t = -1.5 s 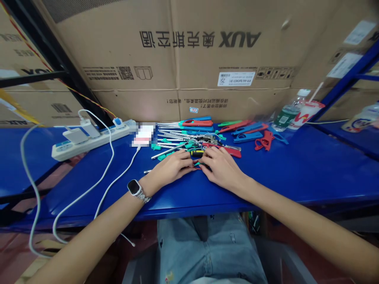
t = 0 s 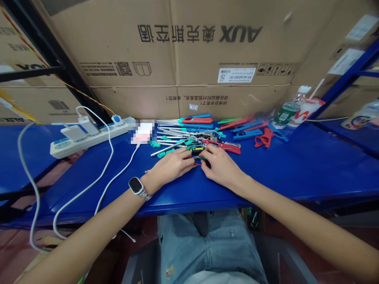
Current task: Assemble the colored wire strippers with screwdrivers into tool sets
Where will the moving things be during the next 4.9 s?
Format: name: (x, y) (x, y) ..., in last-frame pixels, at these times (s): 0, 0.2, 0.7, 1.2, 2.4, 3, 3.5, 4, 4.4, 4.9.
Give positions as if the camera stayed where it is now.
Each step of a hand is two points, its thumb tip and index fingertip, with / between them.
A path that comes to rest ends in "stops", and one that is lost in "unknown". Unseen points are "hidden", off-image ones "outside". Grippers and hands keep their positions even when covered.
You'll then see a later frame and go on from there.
red utility lighter body with metal tube: (198, 163) (198, 163) (198, 163) (198, 163) (204, 160) (199, 163) (206, 159) stops
left hand: (197, 165)/(191, 169) (198, 165)/(191, 168) (199, 165)/(191, 169) (198, 165)/(191, 169) (201, 166)/(198, 159) (195, 166)/(194, 160) (198, 162)/(196, 153) (216, 147)/(216, 141) (215, 149)/(215, 142) (212, 147)/(211, 148)
right hand: (202, 159)/(199, 160) (201, 159)/(201, 160) (203, 158)/(201, 161) (203, 157)/(202, 161) (216, 156)/(209, 154) (205, 162)/(202, 162) (222, 149)/(216, 146) (221, 147)/(217, 141) (223, 145)/(217, 142) (217, 150)/(214, 150)

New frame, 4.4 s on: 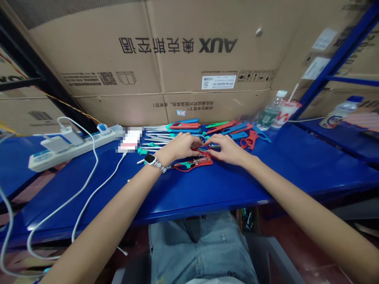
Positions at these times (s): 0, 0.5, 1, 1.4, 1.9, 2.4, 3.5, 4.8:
red utility lighter body with metal tube: (194, 163) (194, 163) (183, 168) (185, 168) stops
red plastic casing half: (206, 148) (203, 152) (186, 163) stops
left hand: (201, 154)/(201, 147) (196, 153)/(195, 154) (174, 175)/(173, 162) (169, 173)/(168, 168) (169, 170)/(170, 168) (173, 173)/(172, 168) (186, 173)/(181, 167) (175, 167)/(179, 160)
right hand: (209, 150)/(203, 147) (200, 155)/(198, 155) (185, 171)/(181, 164) (187, 172)/(181, 166) (187, 175)/(180, 168) (186, 173)/(181, 168) (188, 171)/(181, 166) (185, 172)/(179, 166)

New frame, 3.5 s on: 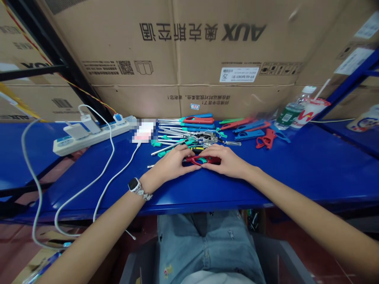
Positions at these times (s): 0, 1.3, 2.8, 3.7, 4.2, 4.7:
red plastic casing half: (204, 159) (203, 160) (215, 146) (202, 161) stops
left hand: (200, 168)/(195, 161) (188, 161)/(192, 154) (187, 160)/(192, 143) (187, 161)/(190, 138) (187, 160)/(193, 145) (187, 161)/(193, 149)
right hand: (202, 166)/(195, 160) (199, 166)/(192, 159) (209, 135)/(205, 139) (199, 167)/(193, 161) stops

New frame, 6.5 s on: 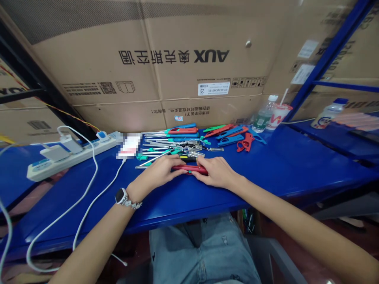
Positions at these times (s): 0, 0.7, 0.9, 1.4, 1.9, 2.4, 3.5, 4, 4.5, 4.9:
red utility lighter body with metal tube: (189, 169) (191, 170) (192, 170) (189, 169) (190, 159) (193, 159) (184, 157) (184, 156) (179, 157) (182, 155)
red plastic casing half: (192, 168) (194, 169) (194, 169) (191, 168) (193, 159) (195, 163) (183, 158) (183, 156) (181, 161) (186, 158)
left hand: (188, 170)/(188, 169) (187, 171)/(187, 167) (187, 172)/(188, 167) (188, 172)/(186, 166) (184, 157)/(186, 164) (194, 137)/(202, 146) (188, 158)/(182, 163) (186, 157)/(184, 159) (175, 134)/(182, 146) (178, 137)/(180, 141)
right hand: (193, 172)/(200, 169) (191, 174)/(196, 171) (190, 174)/(198, 172) (191, 173)/(200, 174) (194, 164)/(197, 166) (191, 155)/(191, 166) (198, 141)/(199, 145) (193, 144)/(194, 146) (178, 163)/(183, 170) (185, 163)/(186, 167)

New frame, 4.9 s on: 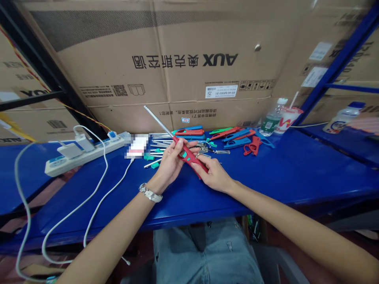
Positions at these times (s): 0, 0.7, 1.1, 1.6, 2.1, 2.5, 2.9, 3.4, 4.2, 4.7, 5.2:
red utility lighter body with metal tube: (189, 156) (189, 160) (176, 163) (153, 159) (170, 158) (177, 159) (176, 160) stops
red plastic casing half: (192, 159) (191, 164) (176, 170) (152, 160) (170, 159) (177, 160) (176, 161) (176, 163) hidden hidden hidden
small green plastic collar: hidden hidden hidden (168, 162) (196, 145) (214, 136) (208, 140) (211, 138) (211, 139) (208, 140) (183, 152)
left hand: (186, 138)/(187, 142) (185, 135)/(190, 141) (180, 133)/(180, 145) (162, 157)/(154, 165) (175, 157)/(170, 162) (181, 159)/(177, 163) (180, 161)/(175, 164) (180, 161)/(176, 163) (181, 158)/(180, 157) (180, 159)/(178, 160) (184, 158)/(179, 159)
right hand: (191, 164)/(193, 168) (188, 167)/(192, 173) (185, 167)/(192, 180) (166, 165)/(169, 164) (191, 142)/(195, 144) (215, 131)/(214, 133) (205, 136)/(208, 139) (202, 134)/(204, 143) (210, 129)/(210, 145) (206, 132)/(212, 143) (185, 149)/(188, 151)

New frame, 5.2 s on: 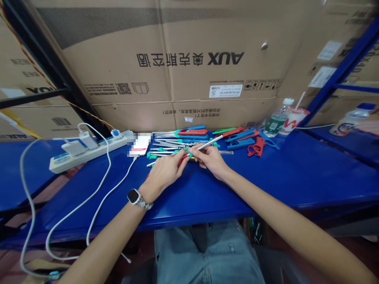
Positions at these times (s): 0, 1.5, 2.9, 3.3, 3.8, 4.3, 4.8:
red utility lighter body with metal tube: (178, 160) (178, 163) (187, 157) (189, 162) (191, 161) (193, 157) (193, 158)
red plastic casing half: hidden hidden (185, 160) (187, 165) (190, 164) stops
small green plastic collar: (187, 151) (187, 156) (207, 140) (207, 139) (208, 136) (204, 132) (198, 134)
left hand: (187, 158)/(183, 159) (186, 161)/(187, 150) (194, 164)/(187, 171) (193, 157)/(191, 172) (191, 156)/(198, 171) (196, 169)/(198, 173) (194, 160)/(187, 163)
right hand: (190, 148)/(192, 151) (186, 155)/(190, 155) (195, 140)/(197, 152) (195, 142)/(197, 153) (193, 145)/(197, 158) (196, 145)/(193, 155) (188, 153)/(191, 163)

